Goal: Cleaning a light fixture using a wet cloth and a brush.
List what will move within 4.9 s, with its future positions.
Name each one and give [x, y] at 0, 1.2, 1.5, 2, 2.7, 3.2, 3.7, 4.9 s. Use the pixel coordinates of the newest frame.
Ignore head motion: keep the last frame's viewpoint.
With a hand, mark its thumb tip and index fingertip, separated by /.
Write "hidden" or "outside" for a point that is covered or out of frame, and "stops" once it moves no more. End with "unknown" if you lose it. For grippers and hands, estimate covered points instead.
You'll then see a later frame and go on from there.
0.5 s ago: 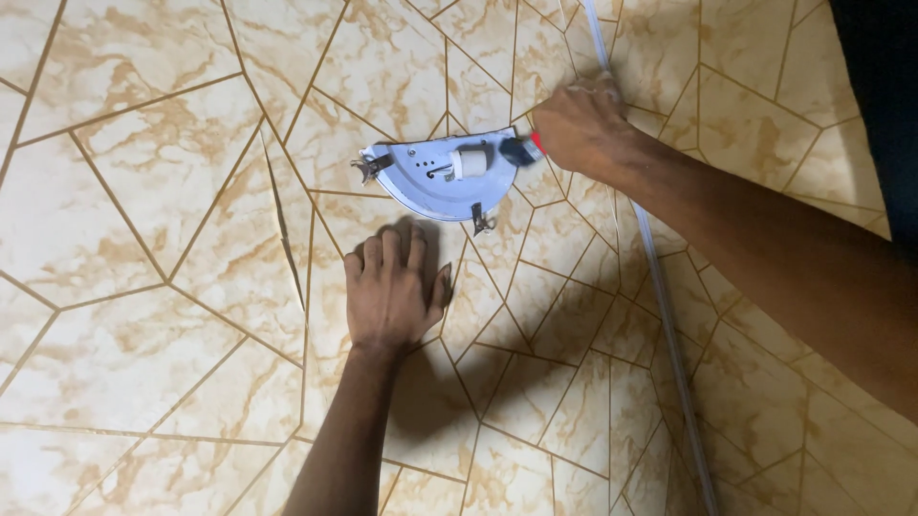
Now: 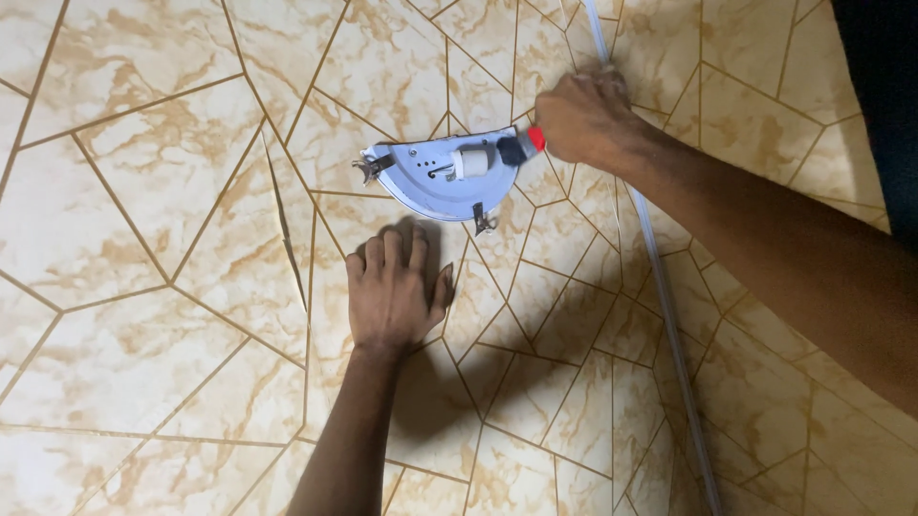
red-handled paintbrush: [534, 138] [534, 191] [509, 200] [441, 161] [457, 101] [473, 106] [472, 119] [521, 127]
right hand: [561, 134]/[530, 131] [565, 189]/[547, 182] [540, 205]/[526, 197] [479, 145]/[454, 144] [502, 85]/[472, 93] [515, 96]/[483, 100] [487, 99]/[474, 115] [544, 103]/[534, 113]

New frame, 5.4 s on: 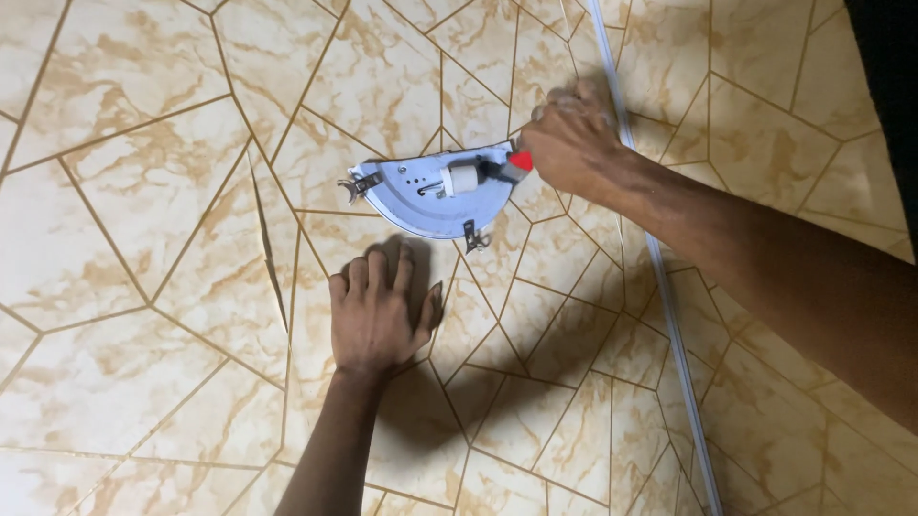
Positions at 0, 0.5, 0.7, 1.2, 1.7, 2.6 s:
red-handled paintbrush: [521, 161] [537, 152] [534, 155] [579, 198] outside hidden
left hand: [435, 295]/[403, 247] [433, 296]/[398, 245] [432, 303]/[401, 248] [451, 357]/[421, 302] outside unknown
right hand: [545, 139]/[545, 148] [580, 153]/[559, 155] [570, 155]/[563, 156] [624, 202]/[597, 190] outside unknown

